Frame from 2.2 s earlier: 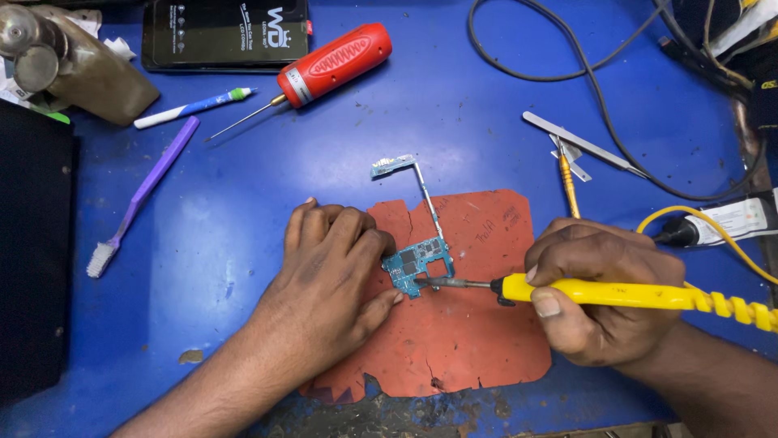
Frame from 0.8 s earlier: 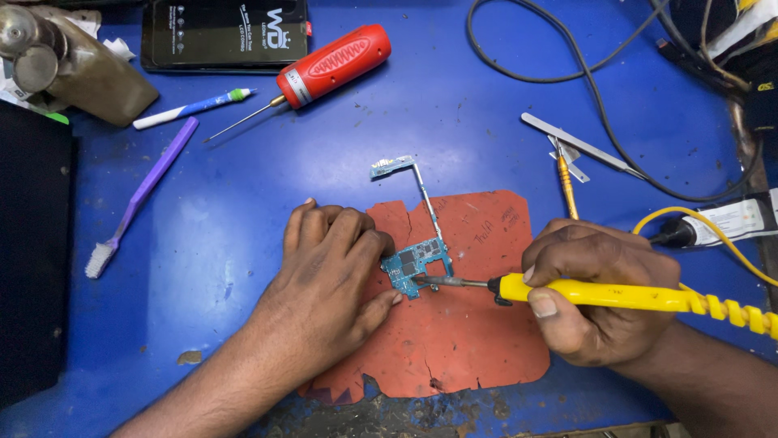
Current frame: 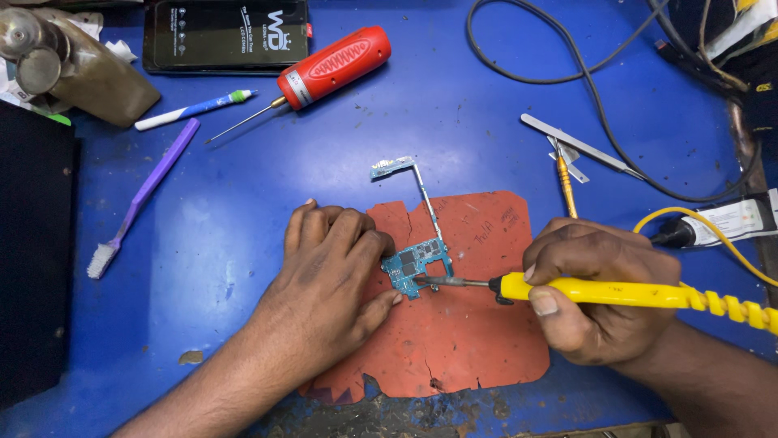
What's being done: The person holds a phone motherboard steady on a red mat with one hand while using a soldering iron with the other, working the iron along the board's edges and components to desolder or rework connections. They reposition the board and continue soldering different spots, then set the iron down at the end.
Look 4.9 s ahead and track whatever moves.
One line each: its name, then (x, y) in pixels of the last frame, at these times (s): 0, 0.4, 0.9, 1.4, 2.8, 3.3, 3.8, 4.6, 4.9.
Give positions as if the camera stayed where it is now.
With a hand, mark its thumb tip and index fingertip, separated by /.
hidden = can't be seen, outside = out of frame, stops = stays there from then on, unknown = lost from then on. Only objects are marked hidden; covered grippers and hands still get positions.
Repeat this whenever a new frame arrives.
yellow soldering iron: (582, 292) (583, 294) (578, 290) (579, 291) (544, 285) (531, 281) (538, 288) (563, 301) (546, 306)
blue phone motherboard: (417, 258) (417, 259) (416, 256) (417, 257) (406, 253) (400, 252) (402, 255) (404, 261) (395, 265)
left hand: (393, 306)/(386, 249) (394, 306)/(385, 249) (394, 304)/(385, 247) (395, 303)/(386, 246) (383, 298)/(378, 245) (377, 295)/(373, 241) (379, 299)/(373, 245) (379, 307)/(373, 252) (372, 312)/(366, 256)
right hand: (537, 278)/(542, 264) (541, 282)/(546, 267) (534, 278)/(539, 264) (536, 280)/(542, 265) (508, 276)/(515, 264) (499, 274)/(506, 259) (502, 279)/(511, 266) (517, 291)/(526, 274) (504, 296)/(511, 278)

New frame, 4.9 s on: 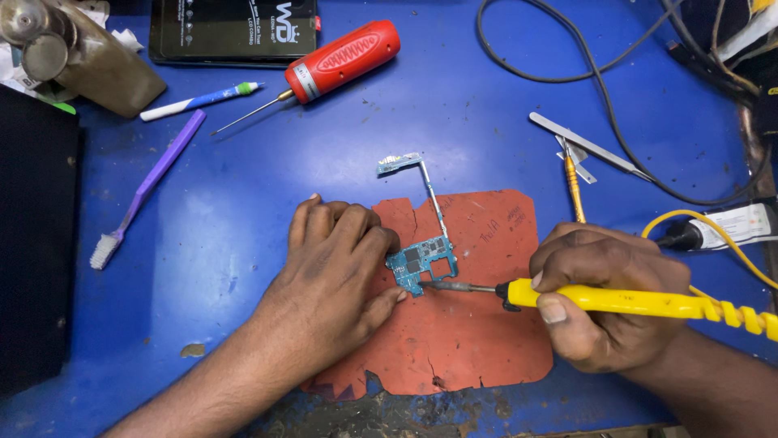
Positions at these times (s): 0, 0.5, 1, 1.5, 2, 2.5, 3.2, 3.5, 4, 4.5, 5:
yellow soldering iron: (590, 299) (628, 298) (634, 323) (674, 342) (690, 345) (689, 338) (689, 339) (649, 319) (612, 299) (584, 300) (607, 299)
blue phone motherboard: (421, 257) (432, 254) (425, 270) (436, 280) (444, 280) (450, 278) (458, 276) (446, 268) (434, 258) (423, 260) (431, 259)
left hand: (396, 304)/(391, 247) (405, 304)/(402, 242) (395, 324)/(392, 256) (404, 337)/(401, 266) (413, 335)/(408, 267) (421, 330)/(416, 265) (429, 329)/(427, 267) (416, 319)/(412, 257) (408, 307)/(403, 246) (397, 306)/(394, 249) (406, 307)/(401, 247)
right hand: (544, 288)/(551, 271) (575, 286)/(581, 270) (577, 307)/(584, 290) (603, 322)/(611, 303) (619, 323)/(627, 308) (618, 319)/(629, 301) (619, 319)/(626, 305) (587, 303)/(597, 287) (560, 286)/(569, 272) (541, 287)/(550, 273) (558, 284)/(567, 270)

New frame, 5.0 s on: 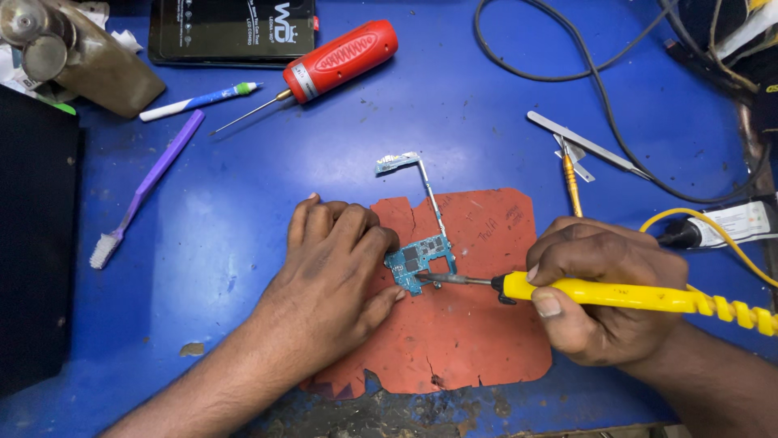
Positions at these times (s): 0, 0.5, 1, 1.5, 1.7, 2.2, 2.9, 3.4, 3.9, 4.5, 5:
yellow soldering iron: (586, 293) (592, 298) (591, 300) (594, 303) (596, 306) (582, 282) (584, 287) (586, 305) (575, 306) stops
right hand: (539, 278)/(548, 264) (545, 284)/(553, 270) (542, 286)/(551, 272) (546, 287)/(555, 273) (546, 291)/(555, 276) (538, 274)/(547, 260) (539, 278)/(548, 264) (538, 293)/(546, 278) (530, 293)/(540, 279) stops

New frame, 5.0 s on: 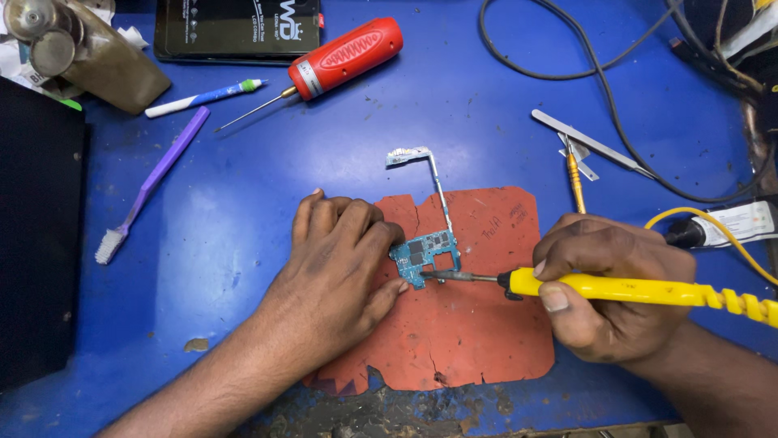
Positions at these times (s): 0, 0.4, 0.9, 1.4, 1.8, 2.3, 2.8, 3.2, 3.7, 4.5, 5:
yellow soldering iron: (592, 287) (591, 282) (593, 283) (576, 275) (578, 271) (585, 277) (592, 276) (601, 280) (599, 277) (600, 280) (604, 283)
right hand: (547, 274)/(556, 261) (545, 268)/(554, 254) (547, 269)/(555, 256) (536, 263)/(544, 250) (536, 259)/(544, 246) (543, 266)/(550, 252) (549, 264)/(555, 250) (557, 268)/(565, 254) stops

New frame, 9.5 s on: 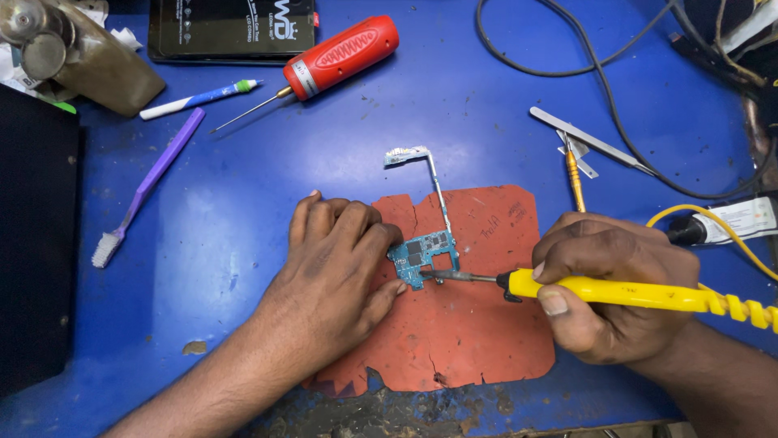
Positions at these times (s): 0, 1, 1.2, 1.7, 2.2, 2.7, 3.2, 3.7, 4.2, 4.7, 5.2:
yellow soldering iron: (592, 290) (603, 294) (608, 293) (607, 290) (605, 293) (604, 293) (607, 293) (609, 291) (600, 288) stops

